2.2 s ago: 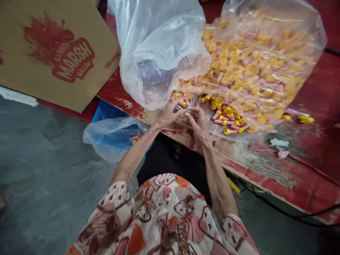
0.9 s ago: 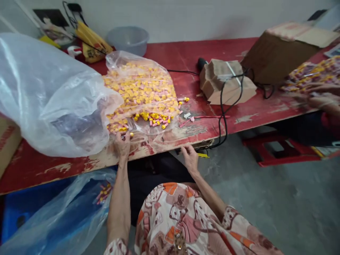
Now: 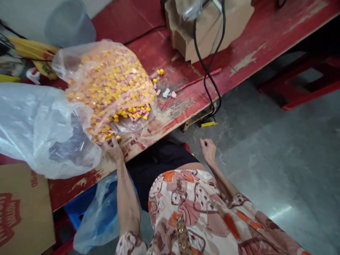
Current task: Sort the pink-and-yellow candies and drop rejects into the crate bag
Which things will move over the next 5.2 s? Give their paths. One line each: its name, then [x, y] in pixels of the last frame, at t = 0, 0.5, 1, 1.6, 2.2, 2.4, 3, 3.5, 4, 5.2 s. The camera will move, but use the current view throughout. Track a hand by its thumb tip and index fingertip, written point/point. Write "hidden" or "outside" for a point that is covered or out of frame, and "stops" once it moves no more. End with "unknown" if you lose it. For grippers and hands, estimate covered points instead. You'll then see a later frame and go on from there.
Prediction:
pink candy with yellow cap: [118, 137] [121, 137] [125, 136] hidden hidden hidden hidden hidden hidden hidden
left hand: [112, 137]/[112, 139] [115, 136]/[116, 139] [120, 136]/[121, 138] [127, 141]/[128, 134] [100, 190]/[102, 186] [78, 161]/[79, 158] [88, 154]/[86, 151] [106, 147]/[110, 143] [135, 139]/[139, 137] [123, 160]/[122, 154]
right hand: [200, 137]/[198, 142] [171, 124]/[165, 122] [129, 113]/[127, 110] [143, 123]/[137, 121] [142, 131]/[140, 131] [145, 131]/[140, 130] [137, 133]/[136, 132] [127, 136]/[132, 136] [140, 126]/[133, 125] [138, 126]/[139, 127]

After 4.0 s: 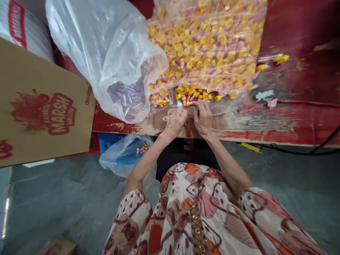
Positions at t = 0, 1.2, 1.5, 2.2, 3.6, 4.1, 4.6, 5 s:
pink candy with yellow cap: hidden hidden hidden [190, 109] [194, 109] [188, 111] [146, 111] [171, 120]
small clear plastic tube: hidden hidden hidden hidden hidden hidden [137, 102] [166, 109]
left hand: [180, 117]/[184, 118] [158, 130]/[161, 123] [137, 140]/[136, 138] [143, 109]/[143, 110] [175, 118]/[175, 120] [140, 105]/[139, 101] [144, 96]/[141, 96] [171, 109]/[165, 109]
right hand: [194, 109]/[188, 104] [193, 108]/[192, 109] [194, 110]/[192, 103] [190, 109]/[188, 108] [191, 109]/[189, 104] [187, 114]/[184, 109] [182, 111]/[183, 108] [179, 113]/[181, 108]

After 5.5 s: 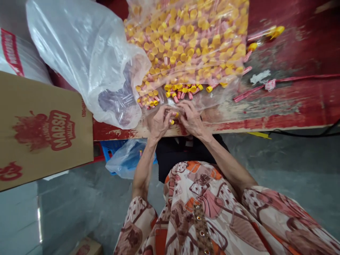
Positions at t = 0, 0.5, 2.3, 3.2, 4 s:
pink candy with yellow cap: hidden hidden [179, 106] [178, 108] [169, 115]
right hand: [180, 112]/[175, 106] [195, 102]/[188, 96] [181, 103]/[183, 105] [176, 104]/[179, 108] [181, 103]/[177, 106]

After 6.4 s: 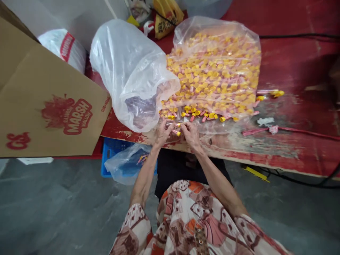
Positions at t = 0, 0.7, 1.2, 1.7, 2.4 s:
pink candy with yellow cap: [176, 132] [179, 139] hidden hidden hidden
left hand: [178, 121]/[174, 123] [182, 130]/[181, 130] [193, 128]/[194, 129] unknown
right hand: [179, 121]/[181, 127] [197, 124]/[193, 126] [196, 124]/[195, 117] [193, 125]/[191, 115] [199, 118]/[199, 115]

